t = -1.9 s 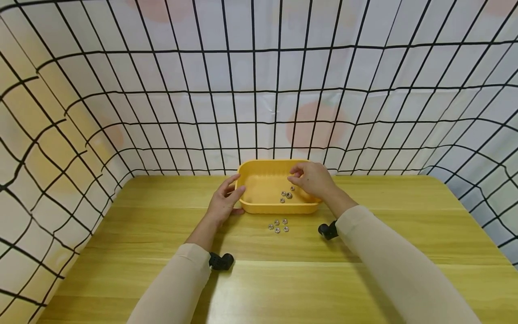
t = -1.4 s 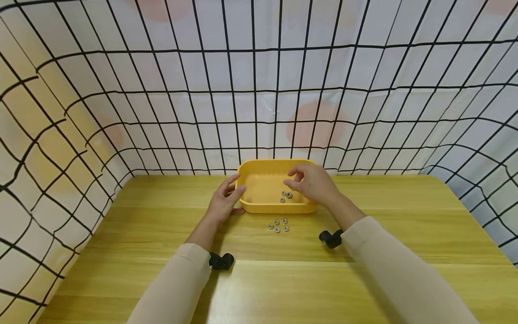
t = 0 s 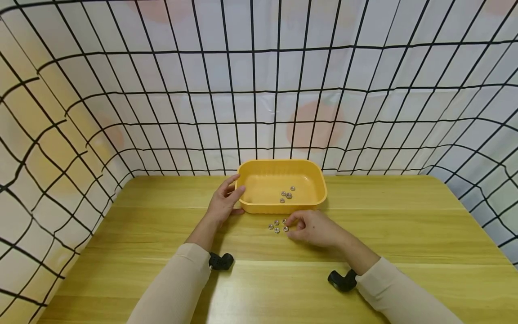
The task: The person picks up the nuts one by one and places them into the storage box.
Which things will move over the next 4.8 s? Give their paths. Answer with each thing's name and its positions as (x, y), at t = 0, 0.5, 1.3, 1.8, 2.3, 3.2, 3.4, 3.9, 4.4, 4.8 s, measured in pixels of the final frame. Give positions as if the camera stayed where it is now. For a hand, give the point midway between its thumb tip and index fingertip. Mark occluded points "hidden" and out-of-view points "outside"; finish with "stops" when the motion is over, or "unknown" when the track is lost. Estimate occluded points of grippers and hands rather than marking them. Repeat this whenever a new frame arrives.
small silver hex nut: (286, 229) (285, 230) (279, 223) (277, 204) (276, 193) (275, 189) (275, 189) (273, 195) (271, 202) (271, 202)
right hand: (290, 231) (288, 232) (282, 226) (280, 207) (280, 196) (278, 191) stops

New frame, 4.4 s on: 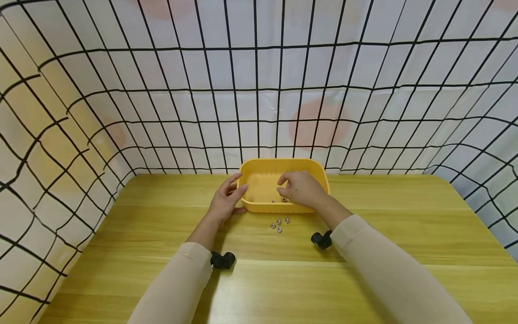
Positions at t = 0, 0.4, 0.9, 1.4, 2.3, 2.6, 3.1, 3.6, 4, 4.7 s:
small silver hex nut: (279, 229) (279, 229) (279, 229) (279, 229) (279, 229) (279, 229) (275, 231) (271, 232) (269, 226) (273, 206)
right hand: (281, 189) (279, 191) (277, 204) (280, 222) (285, 232) (282, 233) (278, 234) (274, 234) (273, 229) (277, 210)

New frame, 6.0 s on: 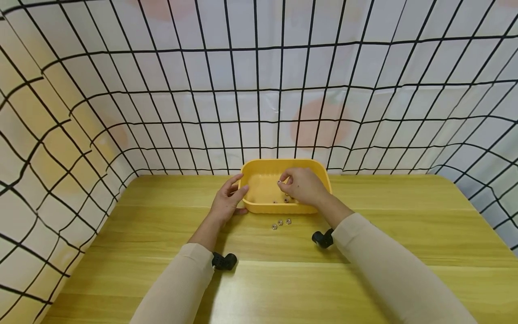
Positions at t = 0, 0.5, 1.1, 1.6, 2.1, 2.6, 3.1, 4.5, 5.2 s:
small silver hex nut: (279, 183) (277, 201) hidden hidden hidden hidden hidden hidden hidden
small silver hex nut: (288, 221) (288, 221) (288, 221) (288, 221) (288, 221) (287, 229) (284, 230) (291, 190) (289, 187)
right hand: (283, 184) (284, 183) (278, 202) (283, 225) (291, 229) (289, 231) (288, 233) (294, 192) (292, 188)

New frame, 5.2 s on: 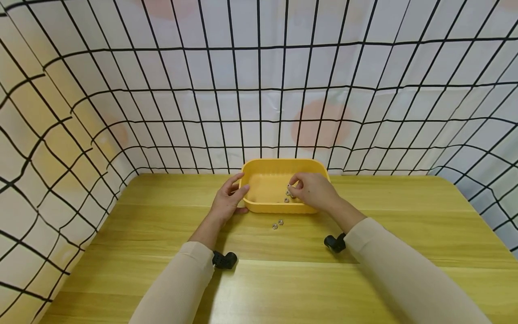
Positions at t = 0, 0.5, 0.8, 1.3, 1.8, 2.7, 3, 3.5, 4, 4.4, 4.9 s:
small silver hex nut: (289, 186) (284, 180) (283, 179) (271, 195) stops
right hand: (292, 188) (287, 183) (286, 182) (286, 181) (280, 192) (282, 226) (288, 226) (282, 229) stops

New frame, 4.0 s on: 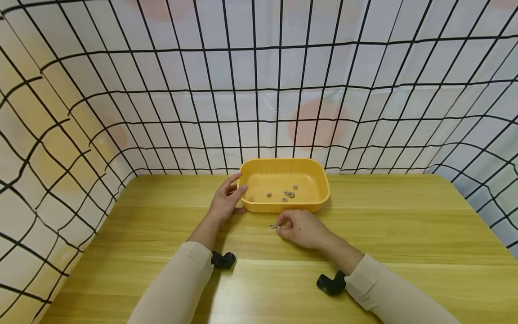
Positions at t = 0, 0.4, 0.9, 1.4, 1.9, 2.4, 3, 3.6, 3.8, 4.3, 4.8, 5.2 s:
small silver hex nut: (277, 227) (278, 228) (279, 227) (285, 218) (288, 203) (286, 191) (284, 184) (283, 180) hidden hidden hidden hidden
right hand: (280, 229) (280, 230) (282, 229) (288, 221) (292, 206) (291, 193) (287, 186) (286, 181) (286, 182) (291, 180) (290, 177) (282, 192)

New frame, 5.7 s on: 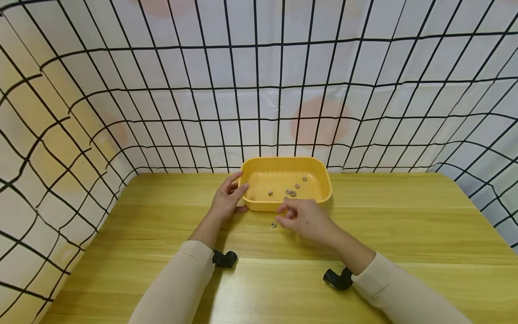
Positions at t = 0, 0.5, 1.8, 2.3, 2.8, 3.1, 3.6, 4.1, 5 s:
small silver hex nut: (274, 225) (274, 225) (273, 228) (272, 226) (272, 223) (273, 219) (281, 208) (293, 193) (290, 186)
right hand: (280, 218) (281, 225) (275, 229) (275, 229) (275, 226) (276, 221) (284, 211) (297, 197) (293, 188)

